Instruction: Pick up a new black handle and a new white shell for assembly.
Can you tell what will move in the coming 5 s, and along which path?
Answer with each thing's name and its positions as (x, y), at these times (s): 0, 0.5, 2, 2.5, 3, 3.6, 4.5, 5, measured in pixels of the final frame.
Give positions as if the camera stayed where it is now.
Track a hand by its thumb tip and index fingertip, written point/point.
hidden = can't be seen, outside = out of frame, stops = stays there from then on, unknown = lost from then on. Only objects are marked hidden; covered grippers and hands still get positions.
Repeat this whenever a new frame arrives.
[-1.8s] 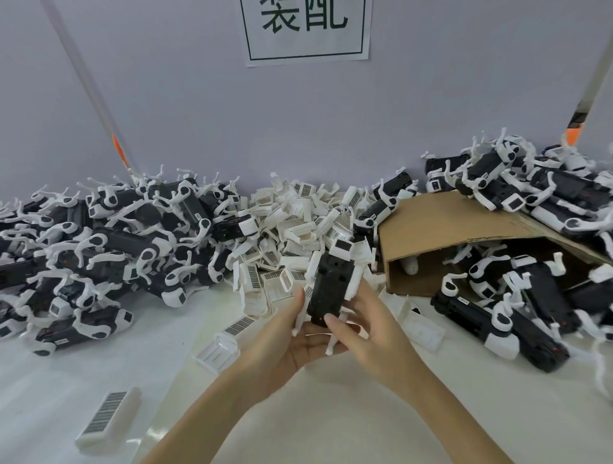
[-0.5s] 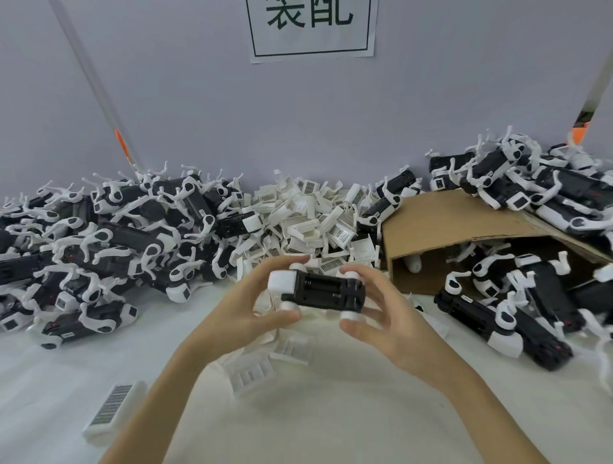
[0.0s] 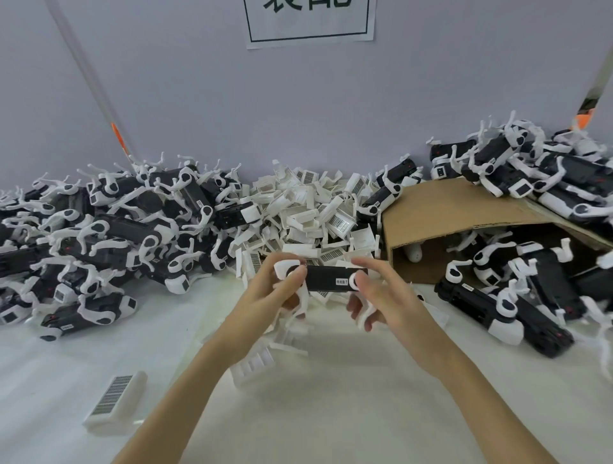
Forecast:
black handle with white legs: (324, 278) (323, 278) (270, 271) (265, 272) (291, 291) (310, 306) (316, 304) (328, 302)
white shell with barcode: hidden hidden hidden (330, 293) (360, 281) (350, 277) (318, 286) (328, 292)
left hand: (306, 270)/(308, 269) (300, 257)/(318, 281) (241, 242)/(246, 257) (237, 248)/(243, 264) (269, 264)/(270, 277) (286, 268)/(291, 286) (306, 271)/(305, 260) (330, 306)/(327, 281)
right hand: (356, 271)/(348, 267) (356, 282)/(340, 288) (344, 284)/(339, 262) (326, 309)/(333, 286) (375, 269)/(348, 291) (361, 297)/(355, 268) (318, 324)/(319, 284) (324, 315)/(338, 288)

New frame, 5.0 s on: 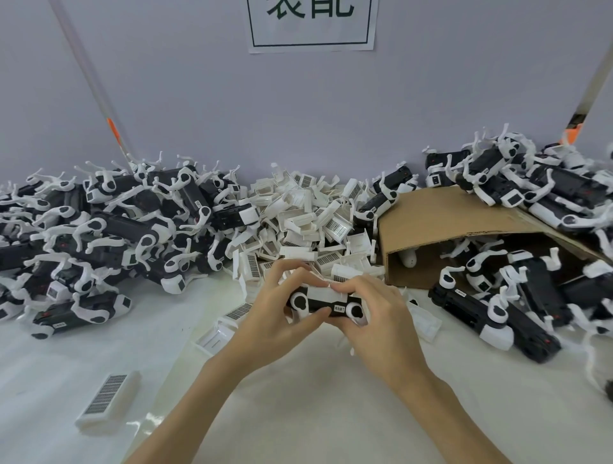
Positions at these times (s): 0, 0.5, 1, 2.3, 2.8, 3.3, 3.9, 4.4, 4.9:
black handle with white legs: (326, 304) (319, 322) (330, 289) (319, 303) (320, 287) (316, 293) (324, 290) (323, 287) (541, 63)
white shell with barcode: (326, 295) (319, 313) (335, 292) (326, 310) (325, 287) (321, 285) (341, 273) (327, 278) hidden
left hand: (327, 309)/(325, 284) (329, 323)/(330, 305) (327, 300)/(311, 250) (321, 292)/(316, 271) (310, 278)/(308, 267) (299, 262)/(304, 279) (314, 274)/(299, 282) (309, 266)/(309, 283) (272, 248)/(290, 253)
right hand: (321, 318)/(335, 291) (331, 304)/(321, 274) (331, 303)/(345, 267) (315, 332)/(326, 304) (330, 310)/(336, 278) (336, 297)/(329, 293) (325, 312)/(322, 281) (339, 286)/(330, 279) (477, 179)/(397, 208)

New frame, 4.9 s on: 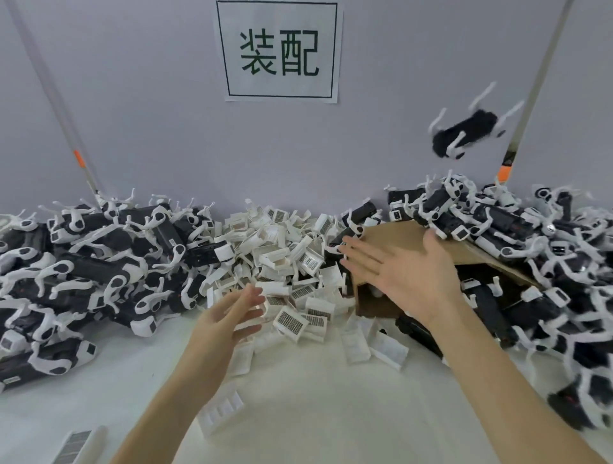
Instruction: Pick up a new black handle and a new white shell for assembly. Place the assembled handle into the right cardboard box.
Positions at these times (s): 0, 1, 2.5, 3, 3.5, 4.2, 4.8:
black handle with white legs: (209, 254) hidden (301, 297) (312, 306) (319, 319) (318, 307) (318, 316)
white shell with barcode: hidden hidden (283, 259) (284, 277) (280, 282) (264, 334) (247, 390)
left hand: (248, 287)/(265, 291) (237, 248)/(232, 232) (264, 292)/(275, 288) (292, 297)/(286, 298) (272, 289)/(275, 291) (304, 302)/(294, 298) (276, 334)/(297, 293)
right hand: (427, 221)/(362, 245) (345, 295)/(324, 299) (328, 296)/(330, 280) (338, 293)/(334, 285) (340, 296)/(335, 297) (346, 297)/(331, 295) (348, 295)/(339, 303)

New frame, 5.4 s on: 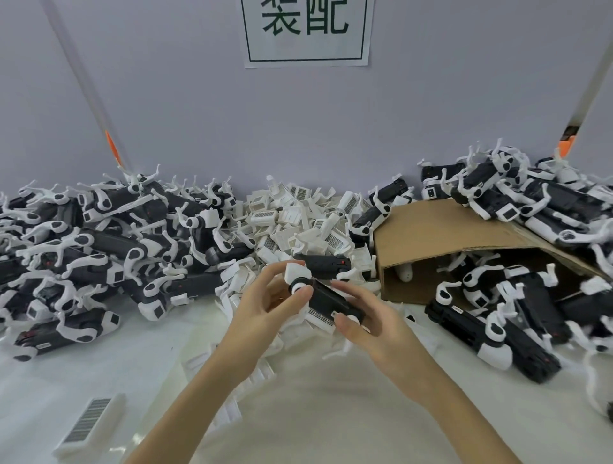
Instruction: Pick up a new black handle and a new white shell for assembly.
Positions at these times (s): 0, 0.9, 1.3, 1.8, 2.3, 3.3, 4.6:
black handle with white legs: (326, 298) (323, 310) (314, 309) (320, 303) (319, 296) (323, 300) (316, 336)
left hand: (309, 289)/(306, 267) (296, 274)/(318, 285) (328, 323)/(313, 273) (335, 331)/(305, 276) (301, 273)/(312, 291) (298, 268)/(312, 282) (285, 274)/(305, 309)
right hand: (334, 318)/(332, 286) (323, 334)/(317, 291) (317, 351)/(335, 279) (336, 323)/(345, 271) (344, 298)/(334, 290) (350, 304)/(338, 288) (368, 300)/(362, 290)

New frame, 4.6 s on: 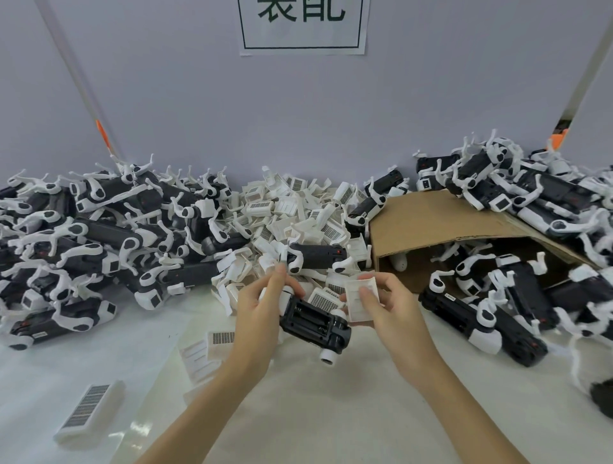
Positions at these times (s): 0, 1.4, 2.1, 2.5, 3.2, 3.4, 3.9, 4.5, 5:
black handle with white legs: (312, 322) (316, 309) (333, 301) (331, 304) (331, 306) (331, 306) (339, 306) (328, 294) (320, 293)
white shell with barcode: (362, 299) (325, 301) (334, 291) (332, 294) (331, 295) (332, 295) (347, 309) (332, 297) (326, 300)
left hand: (282, 262)/(301, 296) (301, 265)/(311, 275) (334, 306)/(324, 277) (333, 307)/(326, 284) (332, 307)/(324, 287) (335, 309)/(328, 290) (336, 322)/(344, 303) (320, 297)/(308, 278) (320, 292)/(303, 273)
right hand: (364, 288)/(358, 278) (320, 325)/(313, 286) (329, 316)/(337, 281) (326, 319)/(335, 285) (328, 317)/(332, 291) (328, 317)/(333, 293) (349, 295)/(331, 298) (329, 305)/(334, 281) (326, 300)/(326, 285)

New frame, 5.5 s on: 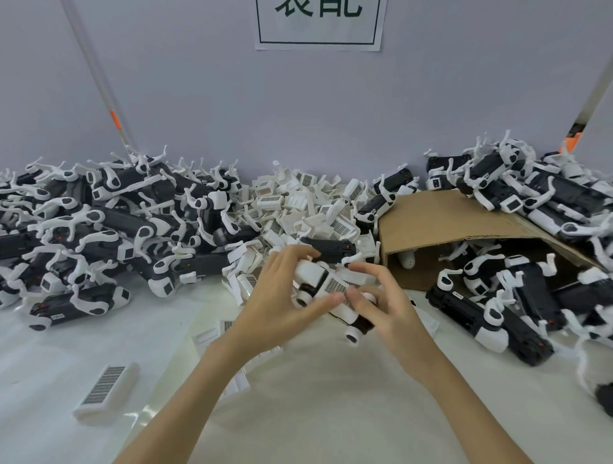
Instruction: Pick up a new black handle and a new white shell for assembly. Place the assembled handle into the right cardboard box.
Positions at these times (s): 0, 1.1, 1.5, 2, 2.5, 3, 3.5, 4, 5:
black handle with white legs: (332, 298) (339, 305) (322, 277) (323, 277) (336, 260) outside outside stops
white shell with barcode: (338, 296) (329, 275) (326, 268) (329, 268) (344, 252) outside outside stops
black handle with white legs: (329, 250) (329, 250) (329, 250) (329, 250) (329, 250) (329, 250) (333, 254) (340, 289) (319, 281)
left hand: (344, 293)/(323, 261) (364, 319)/(320, 296) (296, 240)/(299, 269) (303, 250)/(308, 260) (283, 244)/(298, 225) (309, 282)/(307, 272) (310, 279)/(310, 265) (321, 270)/(313, 259) (298, 254)/(311, 274)
right hand: (348, 289)/(348, 266) (336, 322)/(322, 288) (341, 282)/(331, 283) (341, 287)/(330, 289) (352, 272)/(343, 283) (376, 252)/(380, 232) (358, 248)/(359, 254) (380, 263)/(363, 273) (340, 307)/(341, 253)

